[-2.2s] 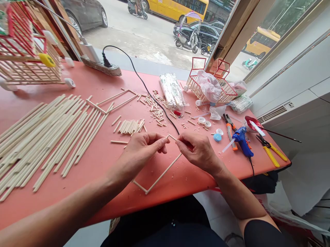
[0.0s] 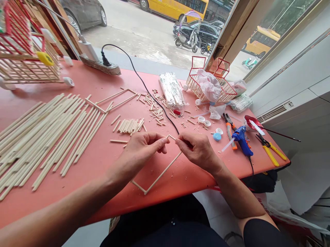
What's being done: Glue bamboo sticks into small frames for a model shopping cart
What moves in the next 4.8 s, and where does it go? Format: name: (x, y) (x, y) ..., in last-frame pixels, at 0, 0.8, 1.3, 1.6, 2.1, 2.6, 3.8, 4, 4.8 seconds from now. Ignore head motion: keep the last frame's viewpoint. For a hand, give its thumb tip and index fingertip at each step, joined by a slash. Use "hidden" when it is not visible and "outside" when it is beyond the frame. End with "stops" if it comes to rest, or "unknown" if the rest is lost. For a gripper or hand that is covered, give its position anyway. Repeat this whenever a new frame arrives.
left hand: (171, 138)/(167, 151) (171, 139)/(167, 151) (171, 139)/(168, 150) (171, 140)/(167, 151) (172, 140)/(167, 151) (172, 140)/(167, 151) (172, 139)/(168, 149) (173, 140)/(169, 147) (172, 139)/(171, 144)

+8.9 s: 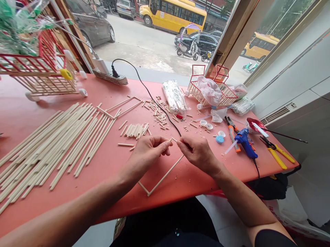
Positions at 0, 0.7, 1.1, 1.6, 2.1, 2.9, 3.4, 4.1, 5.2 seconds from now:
rectangular bamboo stick frame: (160, 166) (160, 166) (160, 166) (160, 167) (160, 166) (160, 165) (161, 166) (161, 166) (159, 159)
left hand: (175, 142)/(170, 152) (174, 142)/(170, 152) (174, 142)/(170, 153) (174, 142)/(170, 152) (174, 141)/(171, 149) (174, 141)/(173, 139) (175, 141)/(171, 137) (173, 141)/(173, 140) (171, 130)/(167, 138)
right hand: (179, 143)/(186, 151) (179, 142)/(186, 151) (179, 142)/(187, 151) (179, 142)/(188, 151) (179, 142)/(186, 151) (179, 142)/(186, 151) (179, 142)/(186, 150) (179, 141)/(184, 151) (180, 137)/(176, 141)

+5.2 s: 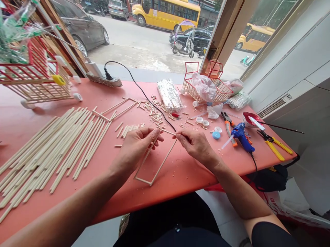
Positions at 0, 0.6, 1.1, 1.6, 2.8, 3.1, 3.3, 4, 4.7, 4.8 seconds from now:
rectangular bamboo stick frame: (155, 157) (155, 159) (155, 159) (154, 161) (155, 162) (156, 162) (157, 164) (160, 163) stops
left hand: (165, 128)/(162, 136) (163, 129)/(160, 137) (165, 127)/(162, 139) (163, 131)/(161, 140) (164, 132)/(161, 141) (165, 133)/(160, 141) (164, 134)/(160, 142) (166, 133)/(162, 142) (167, 133)/(162, 141) (167, 136)/(163, 138)
right hand: (176, 135)/(172, 139) (174, 137)/(171, 141) (173, 137)/(172, 143) (173, 139)/(172, 145) (174, 140)/(175, 148) (174, 140)/(176, 148) (174, 141)/(176, 149) (175, 140)/(178, 148) stops

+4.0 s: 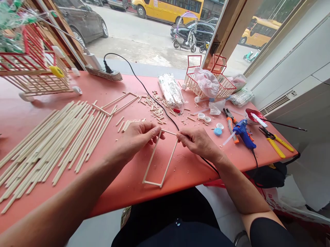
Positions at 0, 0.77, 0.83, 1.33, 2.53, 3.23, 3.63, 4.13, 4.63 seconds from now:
left hand: (168, 128)/(163, 137) (169, 128)/(164, 136) (169, 131)/(165, 133) (165, 130)/(163, 137) (168, 131)/(166, 132) (166, 129)/(165, 136) (164, 128)/(162, 139) (167, 124)/(164, 136) (167, 137)/(164, 131)
right hand: (177, 135)/(179, 144) (178, 134)/(180, 142) (178, 134)/(181, 142) (178, 135)/(179, 142) (179, 133)/(180, 141) (178, 134)/(177, 141) (177, 136)/(176, 142) (178, 134)/(179, 141) (183, 130)/(182, 136)

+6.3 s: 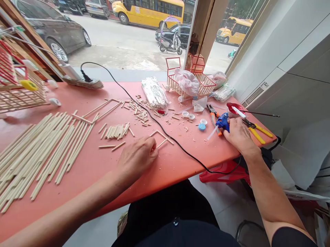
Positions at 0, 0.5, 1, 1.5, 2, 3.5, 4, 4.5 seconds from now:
rectangular bamboo stick frame: (153, 148) (150, 140) (148, 137) (147, 134) stops
blue hot glue gun: (224, 122) (231, 117) (198, 127) (196, 122) (198, 122) stops
left hand: (152, 148)/(152, 153) (151, 142)/(153, 145) (149, 138)/(151, 139) (148, 136)/(150, 135) stops
right hand: (223, 129)/(226, 122) (223, 123)/(222, 124) (199, 131)/(193, 137) (197, 128)/(194, 136) (197, 129)/(196, 136) (201, 125)/(195, 134) (199, 127)/(197, 135) (198, 128)/(197, 135)

